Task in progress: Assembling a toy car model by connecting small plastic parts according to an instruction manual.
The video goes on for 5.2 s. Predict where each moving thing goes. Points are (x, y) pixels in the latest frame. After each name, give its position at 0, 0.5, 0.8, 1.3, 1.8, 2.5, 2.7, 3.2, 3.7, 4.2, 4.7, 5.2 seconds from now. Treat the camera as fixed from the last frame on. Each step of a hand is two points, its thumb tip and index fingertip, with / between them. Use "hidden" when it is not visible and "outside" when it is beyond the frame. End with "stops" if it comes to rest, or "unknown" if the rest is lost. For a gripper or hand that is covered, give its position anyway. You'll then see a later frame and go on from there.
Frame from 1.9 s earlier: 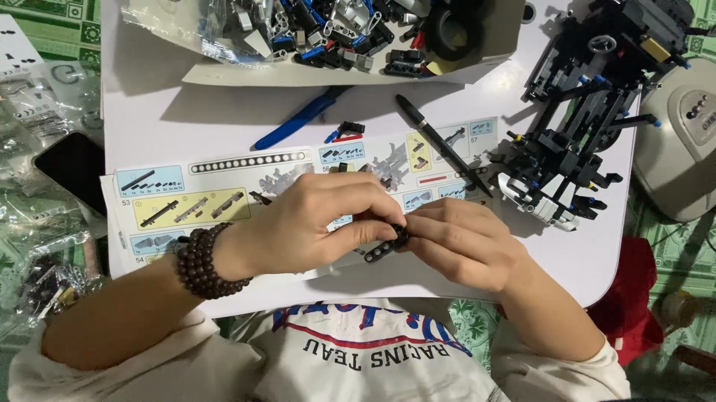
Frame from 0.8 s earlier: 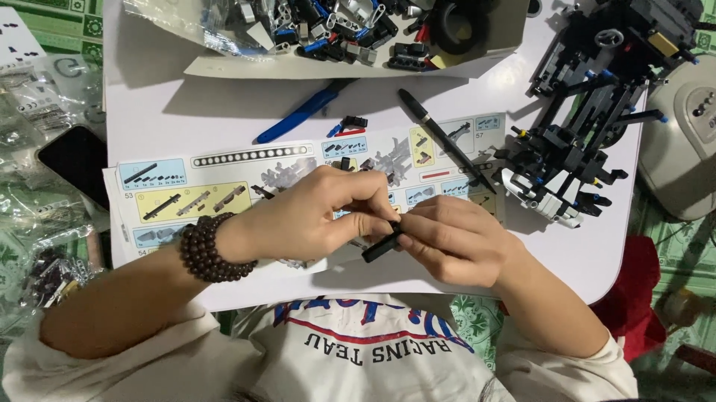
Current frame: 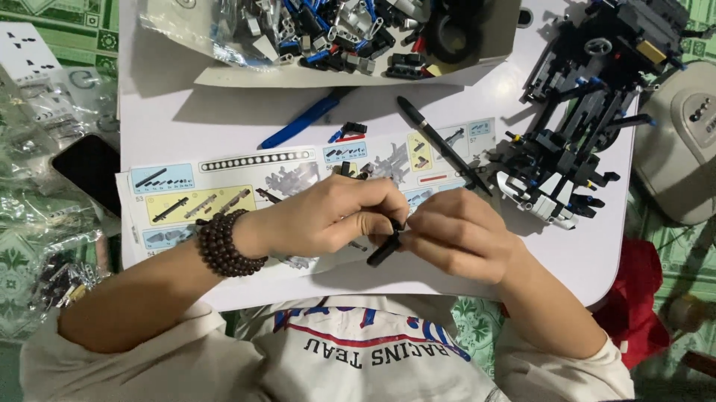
short black beam with holes: (385, 249) (383, 245) (384, 247) hidden hidden (417, 236) (393, 201) (390, 193) (405, 199) (399, 190) (413, 149) (430, 138)
left hand: (396, 225)/(399, 233) (398, 219)/(402, 226) (396, 225)/(397, 236) (409, 235)/(413, 194) (391, 211)/(400, 204) (389, 249)/(399, 203) (379, 204)/(373, 203) (372, 171)/(349, 205) (391, 192)/(378, 206) (377, 183)/(373, 195) (325, 122)/(348, 110) (342, 117)/(350, 119)
right hand: (406, 231)/(401, 243) (400, 224)/(406, 237) (404, 225)/(413, 237) (415, 169)/(407, 161) (450, 332)/(449, 312) (408, 248)/(422, 223) (393, 205)/(387, 179) (401, 205)/(398, 180) (394, 207)/(396, 183) (395, 190)/(391, 174) (421, 164)/(420, 140) (438, 153)/(438, 124)

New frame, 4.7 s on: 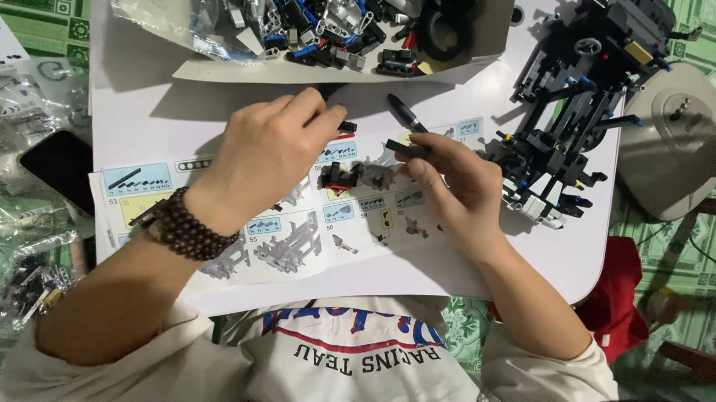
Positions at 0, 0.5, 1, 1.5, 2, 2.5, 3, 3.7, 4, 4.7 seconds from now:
short black beam with holes: (406, 150) (423, 139) (433, 132) (423, 141) (417, 146) (417, 148) (424, 145) (395, 173) (385, 184) (383, 188)
small blue pin: (325, 135) (325, 135) (325, 135) (325, 135) (325, 135) hidden hidden (361, 155) (373, 177) (378, 179)
left hand: (315, 120)/(338, 109) (332, 115)/(340, 117) (312, 113)/(335, 107) (326, 121)/(350, 108) (309, 117)/(339, 109) (322, 134)/(321, 127) (323, 135)/(325, 128) (357, 159)/(366, 138) (368, 178)/(378, 170) (371, 177)/(374, 171)
right hand: (414, 166)/(413, 141) (432, 154)/(431, 124) (440, 149)/(444, 125) (429, 156)/(429, 126) (423, 158)/(423, 132) (424, 159)/(422, 137) (431, 156)/(431, 132) (404, 186)/(407, 161) (395, 197)/(398, 172) (394, 200)/(392, 178)

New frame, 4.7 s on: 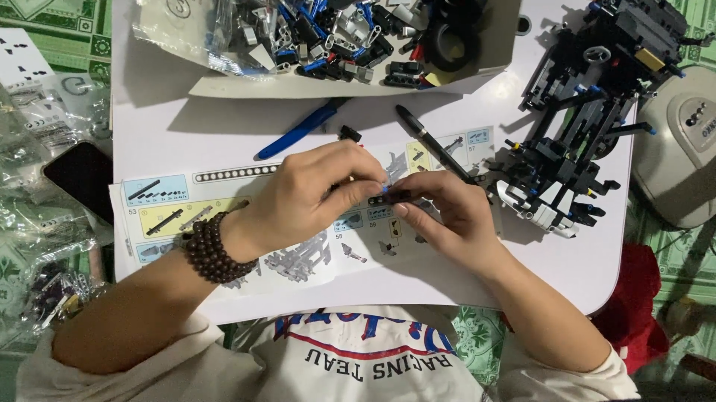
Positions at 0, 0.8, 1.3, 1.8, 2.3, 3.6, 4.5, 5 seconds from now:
short black beam with holes: (390, 198) (392, 201) (397, 190) (398, 193) (398, 193) (405, 186) (402, 191) (398, 196)
small blue pin: (385, 189) (374, 163) (368, 148) (379, 172) (378, 171) (377, 177) (388, 199) (390, 201)
left hand: (377, 188)/(381, 181) (378, 185)/(379, 186) (360, 153)/(370, 136) (369, 171)/(379, 166) (371, 168)/(373, 161) (371, 172)/(371, 169) (387, 201)/(382, 193) (390, 197)/(384, 194)
right hand: (401, 209)/(399, 188) (406, 209)/(398, 176) (408, 196)/(399, 164) (409, 198)/(407, 172) (408, 199)/(408, 175) (414, 192)/(404, 164) (407, 205)/(402, 168) (403, 210)/(400, 176)

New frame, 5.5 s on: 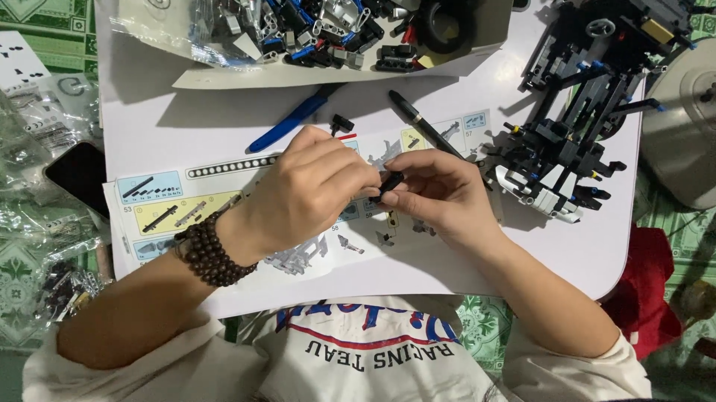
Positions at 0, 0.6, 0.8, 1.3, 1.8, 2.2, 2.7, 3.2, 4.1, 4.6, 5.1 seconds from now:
short black beam with holes: (388, 186) (391, 194) (390, 195) (396, 193) (399, 186) (394, 185) (394, 187) (385, 198) (410, 161) (417, 153) (425, 149)
small blue pin: hidden hidden hidden (391, 200) (389, 181) (386, 177) (385, 178) (378, 192) (402, 152) (410, 143) (420, 139)
small black and red subassembly: (347, 182) (347, 182) (347, 182) (347, 182) (347, 182) (347, 182) hidden hidden (346, 178) (336, 176) (336, 168)
left hand: (379, 178)/(372, 183) (382, 190)/(377, 193) (382, 191)/(376, 195) (384, 203)/(389, 195) (372, 196)/(392, 162) (379, 198)/(387, 169) (364, 184)/(386, 172) (375, 194)/(377, 184) (338, 184)/(342, 161) (326, 182)/(332, 159) (333, 177)/(336, 148)
right hand: (389, 202)/(391, 168) (391, 209)/(391, 179) (393, 212)/(391, 180) (404, 207)/(393, 168) (403, 201)/(415, 172) (397, 203)/(410, 176) (397, 202)/(404, 179) (389, 209)/(392, 183) (411, 172)/(419, 151) (417, 165)/(425, 144) (424, 158)/(435, 141)

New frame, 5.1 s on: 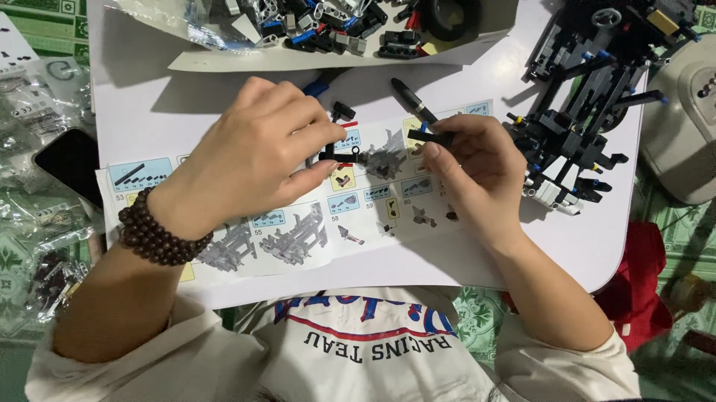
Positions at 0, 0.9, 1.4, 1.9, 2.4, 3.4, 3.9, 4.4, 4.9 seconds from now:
short black beam with holes: (430, 137) (349, 235) (349, 235) (366, 222) (379, 214) (378, 270) (404, 227) (402, 231) (407, 219)
small blue pin: (424, 127) (350, 233) (354, 229) (359, 218) hidden hidden hidden hidden hidden
small black and red subassembly: (339, 155) (341, 162) (342, 171) (341, 174) (343, 172) stops
left hand: (335, 166)/(339, 136) (334, 170)/(344, 140) (331, 178)/(341, 154) (331, 173)/(339, 150) (381, 231)/(357, 200) (393, 250)/(376, 254) (398, 218)/(388, 221) (395, 234)/(388, 244) (400, 211)/(389, 241)
right hand: (428, 147)/(440, 130) (365, 255)/(361, 244) (369, 249)/(360, 235) (374, 230)/(367, 207) (385, 232)/(382, 218) (389, 260)/(422, 266) (375, 242)/(395, 247) (386, 243)/(418, 264) (398, 229)/(426, 263)

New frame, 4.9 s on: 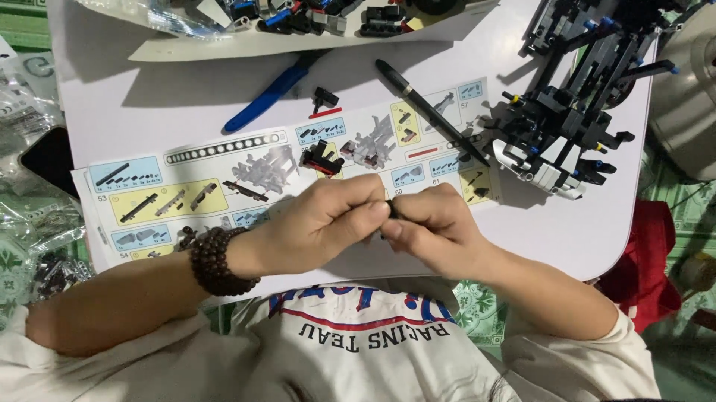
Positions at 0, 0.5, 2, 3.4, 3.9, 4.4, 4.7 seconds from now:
short black beam with holes: (392, 210) (387, 183) (396, 158) (374, 209) (380, 191) (397, 151) (384, 165)
small blue pin: hidden hidden (385, 167) (365, 223) (367, 204) (387, 165) hidden
left hand: (382, 203)/(373, 234) (371, 179)/(360, 217) (372, 191)/(349, 205) (363, 237)/(326, 245) (362, 217)/(330, 231) (359, 188)/(344, 168) (380, 190)/(373, 174)
right hand: (382, 221)/(414, 255) (389, 192)/(385, 216) (403, 162)/(393, 145) (372, 214)/(368, 205) (377, 194)/(372, 185) (400, 147)/(398, 143) (387, 171)/(386, 157)

